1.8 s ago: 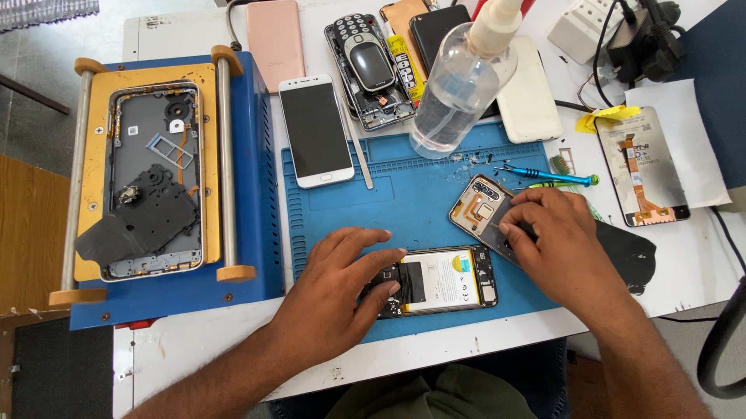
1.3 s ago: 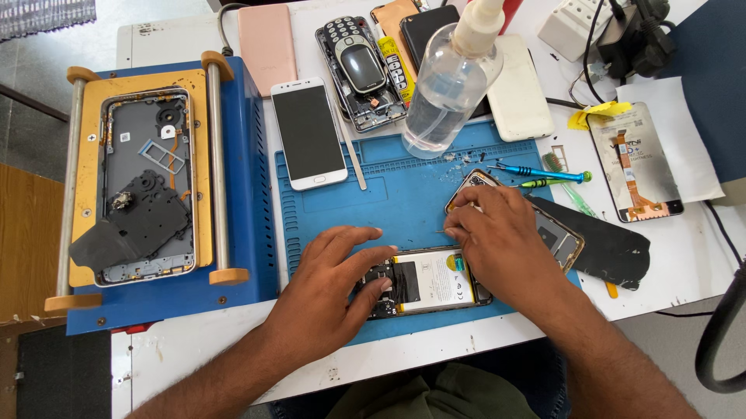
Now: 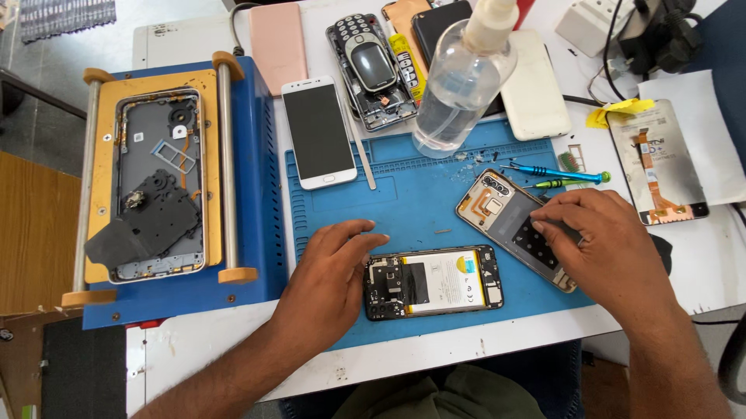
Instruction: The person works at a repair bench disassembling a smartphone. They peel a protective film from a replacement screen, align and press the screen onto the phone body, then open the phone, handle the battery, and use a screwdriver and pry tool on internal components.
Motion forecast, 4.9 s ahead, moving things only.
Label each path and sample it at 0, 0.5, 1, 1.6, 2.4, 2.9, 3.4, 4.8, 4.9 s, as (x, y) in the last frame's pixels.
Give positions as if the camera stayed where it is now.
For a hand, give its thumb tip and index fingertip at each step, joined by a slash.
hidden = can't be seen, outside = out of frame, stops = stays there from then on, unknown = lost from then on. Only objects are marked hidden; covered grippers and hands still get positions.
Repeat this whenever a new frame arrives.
blue screwdriver: (561, 173) (561, 173) (561, 173) (561, 173) (608, 154) (639, 239) (561, 235) (520, 240) (515, 239)
left hand: (357, 267)/(382, 242) (366, 261)/(383, 243) (365, 257)/(376, 231) (363, 261)/(375, 237) (366, 265)/(379, 242) (365, 265)/(378, 242) (371, 267)/(382, 245) (381, 273)/(385, 251) (380, 274)/(384, 252)
right hand: (541, 229)/(540, 219) (554, 231)/(554, 218) (574, 230)/(577, 215) (551, 215)/(551, 209) (618, 179)/(632, 148) (605, 251)/(605, 237) (538, 244)/(564, 222) (514, 249)/(511, 235) (513, 251)/(510, 236)

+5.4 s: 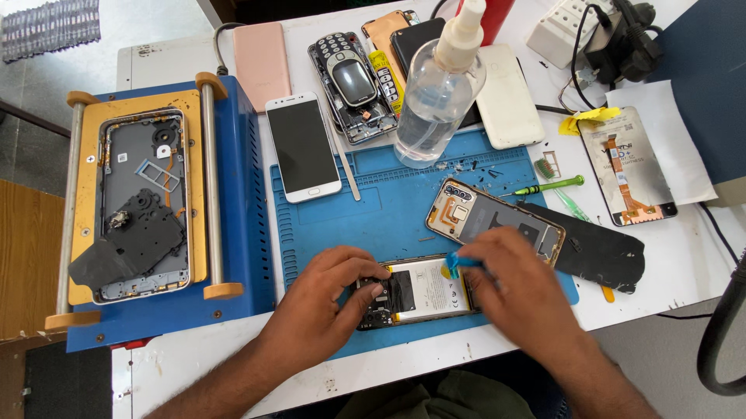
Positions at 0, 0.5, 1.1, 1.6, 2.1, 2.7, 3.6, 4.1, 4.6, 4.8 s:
blue screwdriver: (465, 262) (391, 286) (432, 224) (451, 249) (445, 252) (446, 256) (444, 274) (439, 277) (431, 285) (431, 301)
left hand: (376, 293)/(379, 281) (367, 279)/(377, 283) (366, 256)/(371, 272) (370, 252)/(377, 274) (371, 250)/(379, 272) (375, 257)/(384, 276) (374, 250)/(379, 276) (372, 251)/(378, 274) (382, 312)/(394, 307) (369, 311)/(399, 312)
right hand: (471, 275)/(464, 256) (383, 295)/(383, 277) (431, 241)/(411, 225) (441, 256)/(487, 220) (431, 259)/(473, 227) (434, 263)/(472, 223) (433, 279)/(465, 253) (430, 282)/(460, 252) (420, 300)/(437, 250) (418, 315)/(432, 271)

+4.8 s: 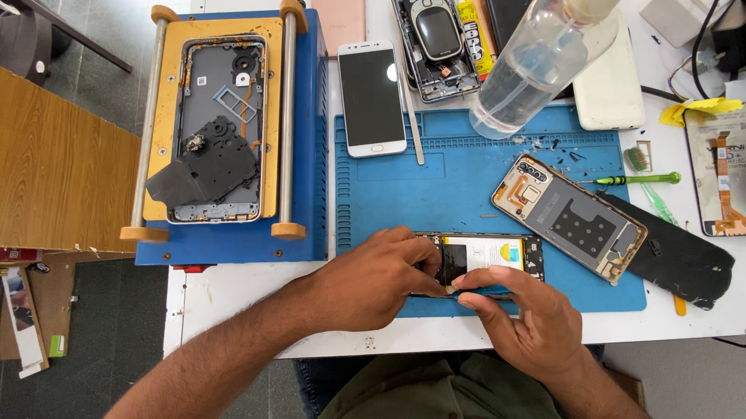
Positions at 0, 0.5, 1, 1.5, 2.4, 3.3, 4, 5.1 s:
blue screwdriver: (486, 291) (478, 293) hidden hidden hidden hidden hidden (621, 253)
left hand: (413, 288)/(444, 295) (406, 285)/(445, 295) (428, 275)/(433, 255) (427, 275)/(431, 257) (413, 285)/(422, 265) (412, 280)/(418, 264) (414, 281)/(421, 265) (423, 285)/(427, 267)
right hand: (465, 302)/(494, 260) (455, 306)/(479, 272) (446, 316)/(437, 284) (450, 304)/(449, 268) (431, 323)/(408, 287) (434, 316)/(435, 269) (437, 320)/(440, 285) (593, 252)/(687, 224)

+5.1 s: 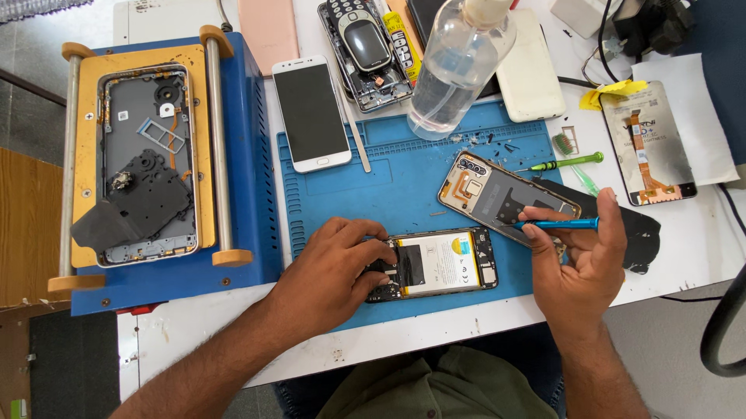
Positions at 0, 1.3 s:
blue screwdriver: (557, 225) (583, 135)
right hand: (534, 228)/(602, 191) (606, 171)/(604, 155)

